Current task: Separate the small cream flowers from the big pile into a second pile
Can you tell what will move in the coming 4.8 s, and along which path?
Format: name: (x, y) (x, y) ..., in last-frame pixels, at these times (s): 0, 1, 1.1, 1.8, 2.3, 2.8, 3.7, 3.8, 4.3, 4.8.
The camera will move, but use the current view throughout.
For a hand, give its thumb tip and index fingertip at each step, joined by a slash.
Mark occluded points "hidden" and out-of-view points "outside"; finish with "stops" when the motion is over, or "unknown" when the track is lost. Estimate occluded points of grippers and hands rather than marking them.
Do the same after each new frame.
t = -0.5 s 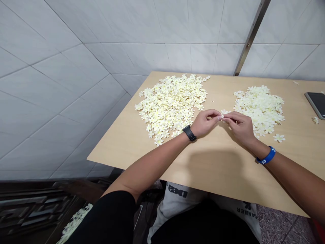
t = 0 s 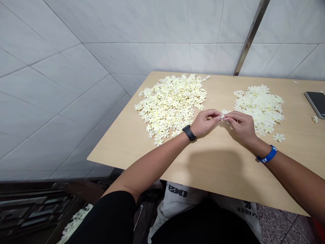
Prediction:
left hand: (226, 118)/(222, 120) (219, 115)/(217, 118) (217, 114)/(215, 117) (220, 116)/(219, 118) (223, 118)/(222, 120) (224, 118)/(223, 120) stops
right hand: (225, 117)/(222, 121) (229, 115)/(227, 118) (232, 113)/(230, 117) (225, 118)/(222, 118) (223, 119)/(221, 120) stops

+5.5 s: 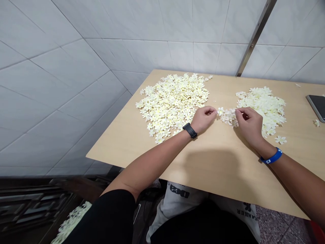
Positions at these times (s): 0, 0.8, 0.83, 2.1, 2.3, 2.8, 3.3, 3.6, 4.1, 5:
small stack of cream flowers: (220, 112) (225, 117) (225, 118) (226, 118) (226, 119) (226, 119) (226, 119) (226, 119) (227, 120) (225, 117)
left hand: (217, 113)/(216, 116) (225, 118)/(225, 121) (226, 118)/(225, 121) (229, 119)/(225, 122) (229, 119)/(225, 122) (227, 120)/(225, 122) (227, 119)/(225, 121) (228, 119)/(226, 122) (228, 119)/(225, 122) (222, 117)/(220, 120)
right hand: (237, 111)/(234, 114) (224, 120)/(223, 121) (224, 120)/(224, 121) (226, 120)/(225, 122) (227, 120)/(224, 123) (228, 121)/(225, 124) (228, 120)/(225, 123) (228, 121)/(226, 123) (228, 120)/(225, 123) (236, 115)/(234, 118)

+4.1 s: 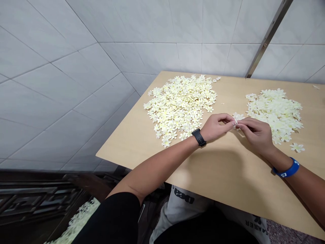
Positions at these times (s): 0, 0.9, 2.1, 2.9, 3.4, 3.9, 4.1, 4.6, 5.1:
small stack of cream flowers: (236, 123) (234, 120) (235, 121) (224, 125) (230, 123) (234, 121) stops
left hand: (238, 122)/(234, 126) (231, 121)/(229, 123) (234, 123)/(231, 127) (226, 121)/(225, 120) (229, 121)/(229, 121) (233, 123)/(234, 121) (239, 125)/(233, 123) (234, 122)/(234, 124) (233, 123)/(234, 125)
right hand: (238, 124)/(234, 127) (247, 118)/(244, 121) (241, 121)/(239, 125) (248, 115)/(250, 100) (235, 126)/(231, 126) stops

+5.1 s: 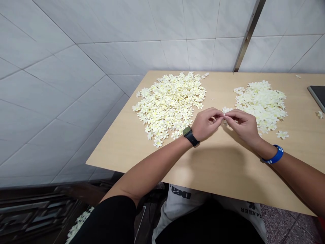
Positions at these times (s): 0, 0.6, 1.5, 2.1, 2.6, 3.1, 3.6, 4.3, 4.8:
small stack of cream flowers: (224, 116) (225, 117) (216, 111) (223, 114) hidden hidden hidden hidden hidden
small stack of cream flowers: hidden hidden hidden hidden hidden hidden hidden (217, 113) (220, 120)
left hand: (223, 117)/(224, 119) (222, 118)/(225, 120) (215, 111)/(213, 113) (218, 118)/(220, 112) (210, 110)/(215, 107) (197, 110)/(199, 106) (196, 106)/(198, 102) (216, 113)/(219, 110) (219, 119)/(219, 126)
right hand: (225, 118)/(223, 119) (224, 119)/(224, 120) (245, 107)/(241, 100) (228, 112)/(226, 113) (214, 130)/(206, 124) (223, 118)/(217, 116) (224, 119)/(219, 120) (223, 116)/(219, 112) (223, 117)/(215, 117)

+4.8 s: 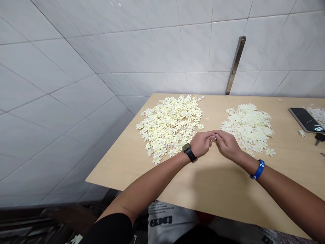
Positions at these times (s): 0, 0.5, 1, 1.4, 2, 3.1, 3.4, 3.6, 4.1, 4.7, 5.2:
left hand: (213, 137)/(213, 144) (216, 138)/(214, 144) (217, 138)/(212, 143) (217, 136)/(215, 144) (219, 138)/(216, 142) (217, 140)/(210, 148) (218, 140)/(211, 147) (216, 140)/(208, 145) (217, 141)/(209, 145) (215, 137)/(211, 144) (213, 130)/(213, 132)
right hand: (216, 135)/(210, 135) (218, 133)/(215, 140) (216, 135)/(213, 135) (217, 137)/(216, 135) (220, 135)/(222, 138) (218, 139)/(223, 145) (220, 134)/(224, 141) (219, 136)/(224, 143) (218, 136)/(223, 143) (220, 132)/(225, 139) (217, 136)/(220, 139)

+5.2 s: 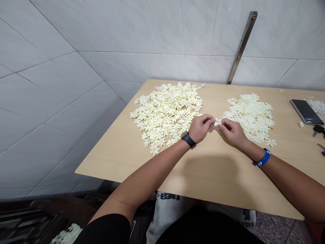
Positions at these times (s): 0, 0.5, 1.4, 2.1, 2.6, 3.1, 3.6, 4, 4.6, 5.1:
left hand: (215, 120)/(214, 123) (218, 125)/(212, 130) (216, 124)/(210, 130) (217, 125)/(218, 125) (216, 128)/(217, 131) (217, 126)/(219, 126) (217, 125)/(219, 128) (218, 128)/(218, 128) (218, 127)/(216, 125) (220, 129)/(218, 128)
right hand: (218, 126)/(221, 130) (220, 126)/(223, 133) (219, 127)/(225, 135) (217, 125)/(220, 131) (217, 125)/(218, 126) (221, 123)/(220, 124) (219, 124)/(220, 125) (217, 125)/(219, 124) (218, 125)/(216, 122) (215, 128)/(216, 125)

